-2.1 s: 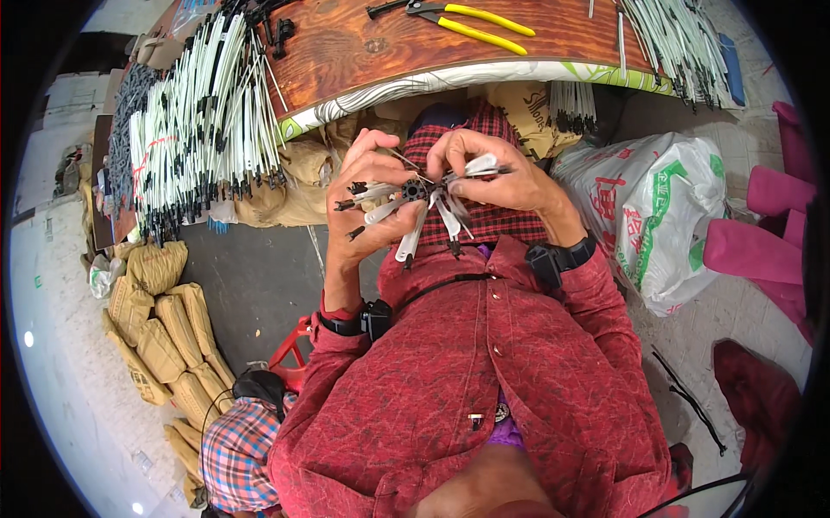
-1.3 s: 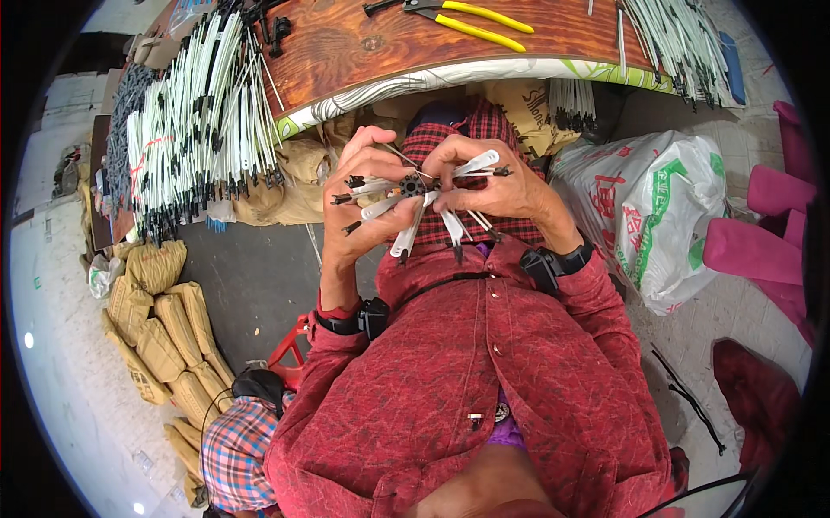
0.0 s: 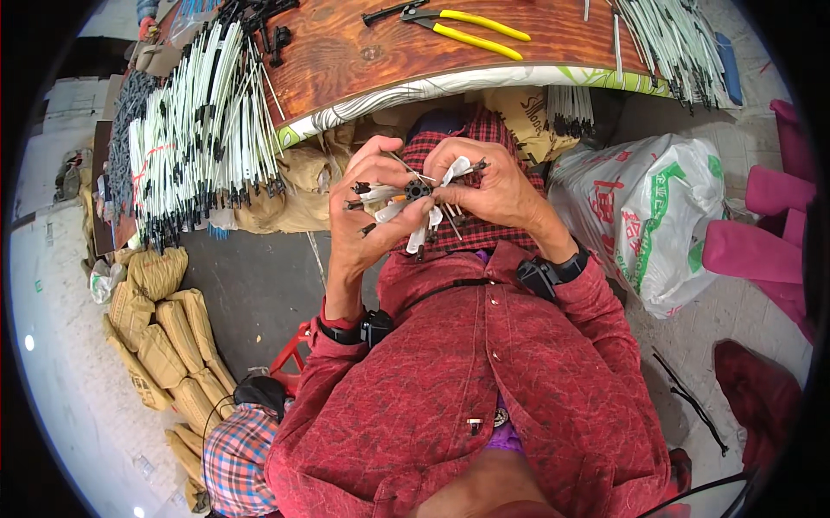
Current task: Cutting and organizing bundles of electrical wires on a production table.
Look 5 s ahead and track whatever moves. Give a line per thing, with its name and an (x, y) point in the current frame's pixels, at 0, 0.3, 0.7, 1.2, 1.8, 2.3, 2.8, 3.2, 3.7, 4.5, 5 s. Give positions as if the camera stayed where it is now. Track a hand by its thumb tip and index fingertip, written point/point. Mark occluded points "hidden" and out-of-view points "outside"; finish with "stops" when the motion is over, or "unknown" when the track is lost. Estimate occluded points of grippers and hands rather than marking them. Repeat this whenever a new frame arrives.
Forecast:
bundle of white ribs on a black hub: (416, 194) (410, 193) (406, 198) (406, 206) (409, 211) (408, 216) (413, 210) (415, 211) (420, 211) (416, 197) (419, 193)
left hand: (427, 205)/(411, 184) (422, 203)/(405, 181) (419, 203)/(400, 183) (417, 211)/(406, 187) (427, 216)/(411, 191) (426, 219)/(410, 197) (427, 215)/(414, 195) (430, 217)/(419, 194) (433, 230)/(424, 191) (418, 222)/(398, 120) (419, 219)/(408, 102)
right hand: (437, 197)/(440, 180) (430, 197)/(434, 183) (428, 204)/(435, 188) (455, 204)/(452, 182) (426, 220)/(430, 196) (424, 224)/(425, 200) (431, 219)/(429, 197) (433, 212)/(431, 197) (439, 202)/(438, 192) (437, 192)/(421, 177) (439, 200)/(414, 183)

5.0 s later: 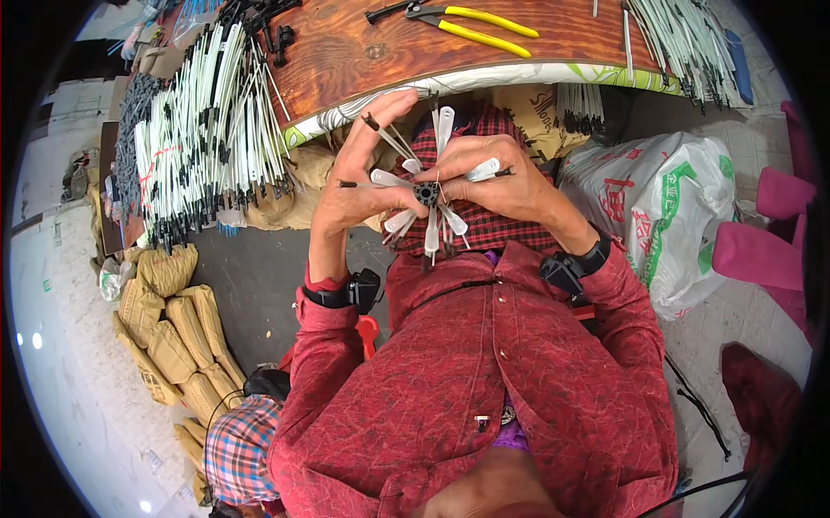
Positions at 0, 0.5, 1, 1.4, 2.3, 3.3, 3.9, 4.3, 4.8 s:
bundle of white ribs on a black hub: (427, 193) (422, 179) (421, 182) (420, 180) (412, 172) (424, 183) (429, 183) (428, 191) (428, 179)
left hand: (427, 219)/(414, 101) (419, 192)/(376, 158) (428, 195)/(399, 175) (414, 190)/(399, 186) (422, 188)/(396, 174) (432, 185)/(429, 167) (447, 185)/(437, 167) (443, 192)/(438, 178) (443, 184)/(434, 169)
right hand: (447, 200)/(421, 183) (436, 185)/(421, 164) (438, 184)/(431, 169) (436, 191)/(424, 167) (431, 181)/(420, 159) (466, 194)/(447, 166) (449, 182)/(458, 166) (453, 168)/(463, 184) (452, 160)/(465, 164)

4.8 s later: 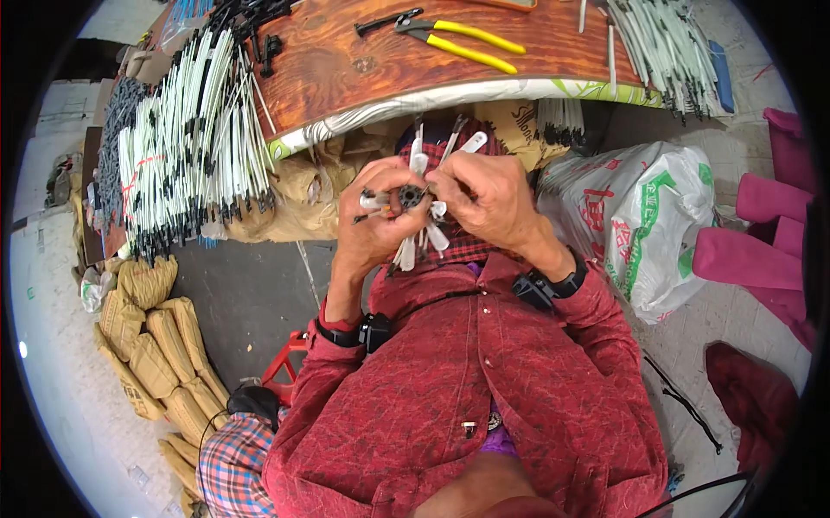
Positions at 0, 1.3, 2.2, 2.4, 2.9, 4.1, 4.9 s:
bundle of white ribs on a black hub: (411, 198) (399, 201) (417, 225) (419, 227) (428, 231) (425, 230) (416, 219)
yellow-handled cutting pliers: (460, 39) (500, 185) (487, 215) (484, 214) (493, 225) (490, 225) (483, 231)
left hand: (425, 203)/(417, 188) (405, 210)/(402, 192) (427, 236)/(427, 212) (428, 240)/(428, 216) (439, 246)/(439, 219) (432, 237)/(437, 210) (421, 234)/(425, 206)
right hand: (435, 180)/(448, 183) (503, 204)/(499, 213) (515, 225)/(492, 217) (518, 220)/(492, 209) (527, 235)/(493, 223) (519, 232)/(511, 216) (511, 252)/(509, 202)

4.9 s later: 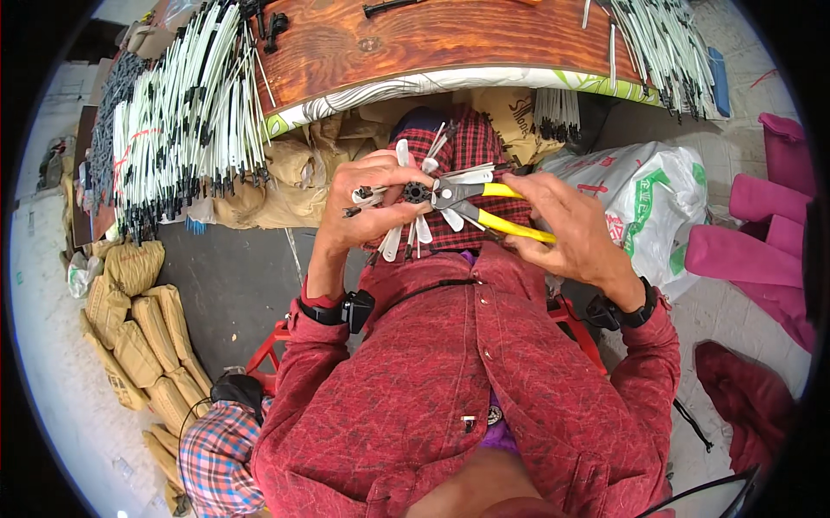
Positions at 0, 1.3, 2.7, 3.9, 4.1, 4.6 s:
bundle of white ribs on a black hub: (416, 194) (411, 202) (396, 190) (364, 168) (374, 169) (392, 188)
yellow-handled cutting pliers: (488, 206) (480, 234) (467, 208) (488, 27) (492, 24) (499, 23)
left hand: (420, 211)/(427, 181) (411, 225)/(425, 189) (403, 208)/(410, 174) (307, 156)/(312, 136) (317, 150)/(331, 133) (356, 169)/(366, 150)
right hand: (513, 232)/(513, 181) (496, 209)/(477, 270) (493, 209)/(493, 229) (497, 33)/(515, 16) (537, 24)/outside unknown

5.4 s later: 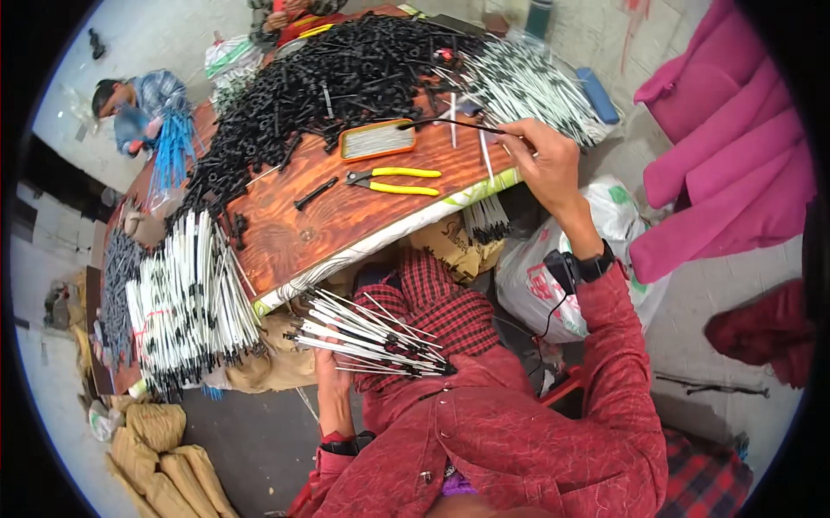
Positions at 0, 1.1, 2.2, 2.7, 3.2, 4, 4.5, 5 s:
bundle of white ribs on a black hub: (370, 339) hidden (362, 356) (368, 355) (337, 347) (334, 370) (343, 361) (362, 338)
left hand: (329, 333)/(330, 320) (343, 354)/(346, 335) (333, 364)/(325, 336) (337, 363)/(334, 332) (292, 279)/(298, 260) (302, 380)/(307, 351) (312, 368)/(316, 342) (327, 335)/(327, 312)
right hand: (506, 141)/(507, 136) (286, 466)/(259, 471) outside/(372, 511) outside outside (338, 343)/(325, 340) (327, 357)/(286, 335) (392, 339)/(374, 296)

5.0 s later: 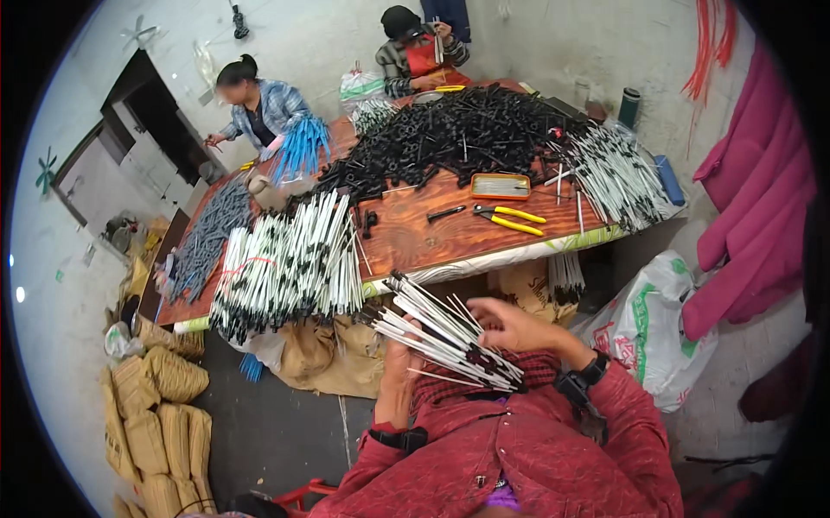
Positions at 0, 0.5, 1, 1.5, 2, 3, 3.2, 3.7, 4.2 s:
bundle of white ribs on a black hub: (447, 337) (475, 336) (507, 347) (537, 352) (550, 345) (294, 232) (289, 250) (300, 259) (300, 259)
left hand: (417, 326)/(421, 309) (437, 316)/(440, 305) (477, 388)/(470, 355) (523, 395)/(517, 385) (511, 384)/(513, 358) (294, 256)/(292, 238) (274, 263)/(280, 257) (286, 266)/(284, 262) (265, 264)/(274, 260)
right hand: (478, 338)/(472, 299) (494, 361)/(478, 337) (523, 367)/(521, 331) (552, 377)/(543, 344) (569, 364)/(561, 322) (299, 218)/(303, 234) (301, 224)/(310, 235) (314, 221)/(319, 223) (350, 230)/(348, 227)

